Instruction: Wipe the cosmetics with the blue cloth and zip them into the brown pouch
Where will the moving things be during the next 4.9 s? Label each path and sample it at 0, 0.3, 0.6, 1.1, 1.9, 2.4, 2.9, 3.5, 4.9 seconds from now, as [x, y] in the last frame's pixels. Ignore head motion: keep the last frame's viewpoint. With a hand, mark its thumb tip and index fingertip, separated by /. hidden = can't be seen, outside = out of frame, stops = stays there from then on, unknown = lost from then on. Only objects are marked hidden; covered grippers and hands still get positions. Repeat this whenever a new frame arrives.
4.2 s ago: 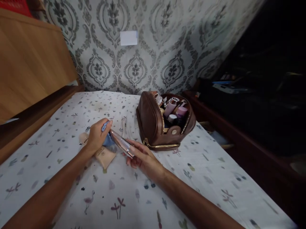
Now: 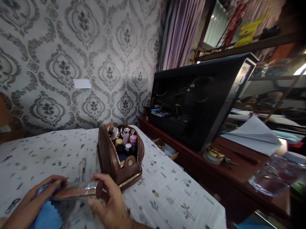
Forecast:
shiny rose-gold cosmetic tube: [77, 191] [84, 189] [85, 201] [100, 221] [82, 206] [82, 224] outside [82, 216] [112, 142]
blue cloth: hidden outside outside outside [55, 227] [54, 224] outside [67, 205] [99, 168]
right hand: [85, 205]/[92, 177] [93, 186]/[95, 183] [97, 181]/[92, 178] [91, 179]/[75, 219] [71, 224]/[83, 194] [79, 204]/[77, 209] [78, 207]/[74, 203] outside/[76, 201] [115, 146]/[115, 150]

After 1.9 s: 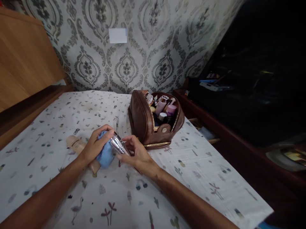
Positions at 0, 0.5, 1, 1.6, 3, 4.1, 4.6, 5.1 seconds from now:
shiny rose-gold cosmetic tube: [121, 148] [123, 159] [119, 166] [124, 154] [148, 106] hidden hidden hidden
beige cosmetic tube: [80, 149] [80, 149] [80, 149] [80, 149] [80, 149] [80, 149] [86, 156] [100, 152]
blue cloth: [105, 153] [104, 151] [107, 155] [114, 143] [139, 125] [90, 143] [83, 146] [95, 137]
left hand: [115, 130]/[113, 137] [112, 127]/[115, 132] [117, 132]/[117, 134] [124, 111]/[122, 122] [145, 117]/[159, 112] [93, 126]/[94, 125] [85, 132]/[84, 134] [101, 123]/[98, 125]
right hand: [115, 156]/[121, 141] [122, 146]/[118, 148] [122, 148]/[115, 144] [122, 180]/[118, 143] [151, 111]/[150, 115] [118, 159]/[115, 150] [84, 172]/[92, 153] [99, 163]/[105, 150]

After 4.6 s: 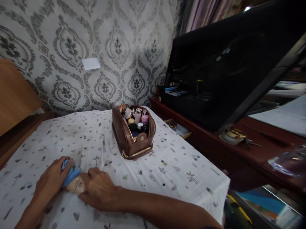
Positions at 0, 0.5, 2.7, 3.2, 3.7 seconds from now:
beige cosmetic tube: [75, 184] [89, 175] [107, 174] [111, 162] [105, 165]
blue cloth: [70, 174] [82, 161] hidden [97, 159] [96, 158]
left hand: [70, 159]/[70, 161] [85, 147]/[84, 149] unknown
right hand: [74, 202]/[81, 179] [90, 188]/[94, 172] [103, 166]/[91, 177] [108, 151]/[105, 169] [109, 154]/[105, 164]

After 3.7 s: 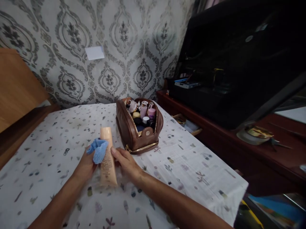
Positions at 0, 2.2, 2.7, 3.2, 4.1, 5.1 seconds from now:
beige cosmetic tube: [107, 158] [105, 145] [101, 144] [121, 133] [139, 121] [135, 121]
blue cloth: [99, 150] [90, 152] [89, 149] [89, 147] [132, 157] [132, 155]
left hand: [106, 146]/[101, 148] [105, 147]/[102, 140] [90, 133]/[89, 142] [99, 128]/[94, 129] [137, 139]/[135, 129] [135, 140]/[134, 129]
right hand: [112, 147]/[108, 157] [108, 161]/[108, 146] [106, 166]/[106, 147] [134, 137]/[135, 125] [135, 110]/[137, 114] [135, 121]/[132, 113]

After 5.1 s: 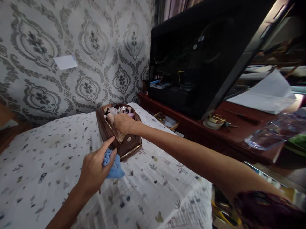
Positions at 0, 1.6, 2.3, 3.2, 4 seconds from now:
blue cloth: [114, 165] [104, 142] [106, 141] [73, 160] [66, 157]
brown leather zip pouch: [120, 132] [120, 130] [118, 132] [113, 134] [119, 132]
left hand: [115, 149]/[114, 138] [101, 125]/[99, 117] [104, 124]/[103, 117] [79, 145]/[72, 140] [104, 100]/[106, 102]
right hand: [116, 129]/[112, 121] [119, 106]/[116, 109] [103, 125]/[113, 109] [105, 125]/[110, 114] [106, 126]/[109, 115]

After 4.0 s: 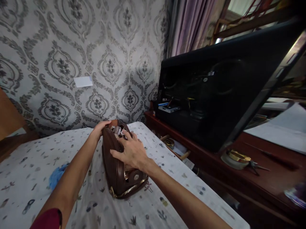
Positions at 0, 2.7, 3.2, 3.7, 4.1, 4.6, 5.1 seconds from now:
brown leather zip pouch: [123, 160] [124, 159] [120, 160] [119, 163] [116, 163] [118, 163] [121, 163]
left hand: [111, 119]/[112, 120] [115, 137]/[123, 129] [117, 140]/[125, 131] [122, 155]/[128, 139] [123, 162]/[131, 146] [122, 164]/[129, 145] [123, 162]/[126, 142]
right hand: [109, 152]/[115, 137] [126, 154]/[131, 138] unknown

